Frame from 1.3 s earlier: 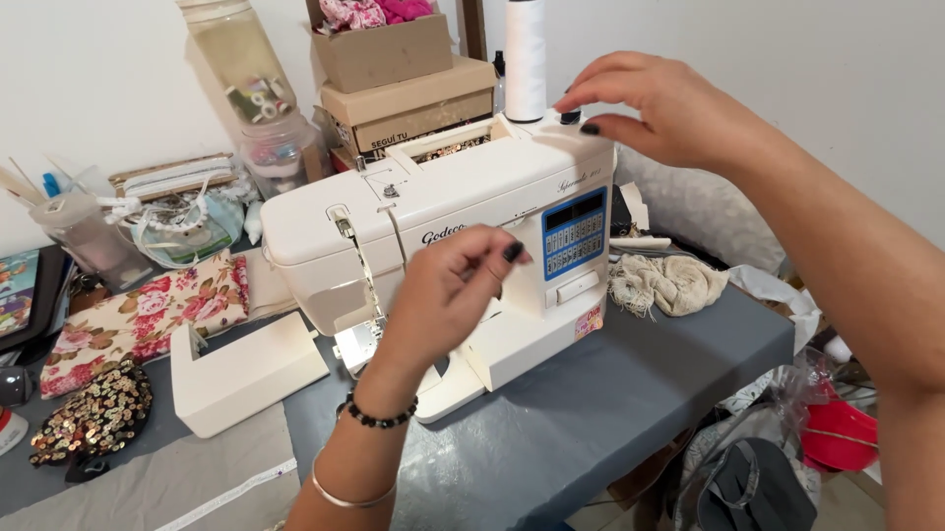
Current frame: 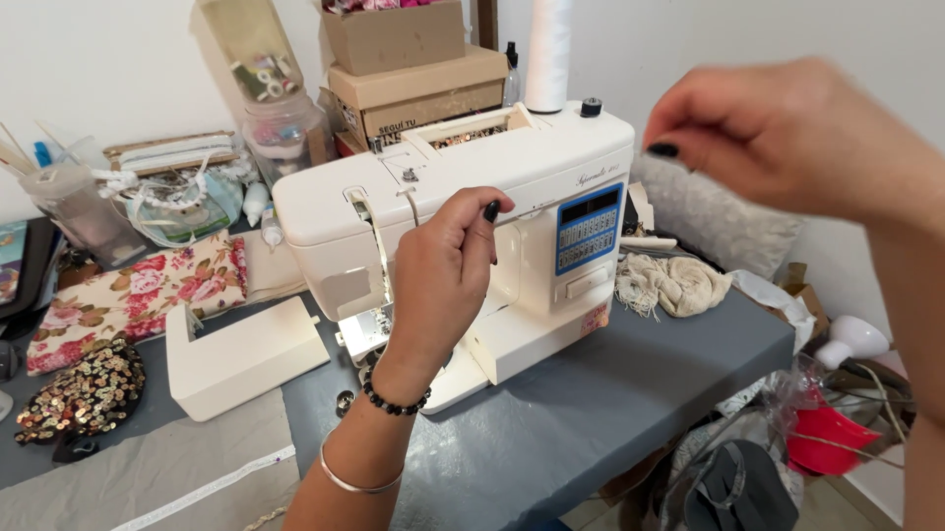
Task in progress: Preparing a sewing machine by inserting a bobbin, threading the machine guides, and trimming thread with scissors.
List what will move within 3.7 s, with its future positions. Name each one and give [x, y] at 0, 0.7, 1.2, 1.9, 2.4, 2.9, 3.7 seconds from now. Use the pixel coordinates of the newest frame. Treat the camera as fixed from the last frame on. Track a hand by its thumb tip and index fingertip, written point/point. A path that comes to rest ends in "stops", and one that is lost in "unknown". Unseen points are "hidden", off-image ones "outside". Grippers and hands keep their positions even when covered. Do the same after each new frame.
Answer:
white sewing thread: [569, 174] [546, 157] [605, 160] [546, 167] [559, 160] [543, 161] [539, 154]
left hand: [480, 218]/[507, 213] [491, 241]/[487, 263] [565, 251]/[596, 229] [500, 227]/[522, 225] [503, 228]/[516, 200] [498, 226]/[506, 198] [498, 225]/[504, 193]
right hand: [674, 141]/[656, 140] [591, 78]/[597, 80] [617, 102]/[614, 102] [571, 95]/[573, 101] [620, 100]/[611, 102] [580, 85]/[577, 91] [589, 92]/[580, 93]

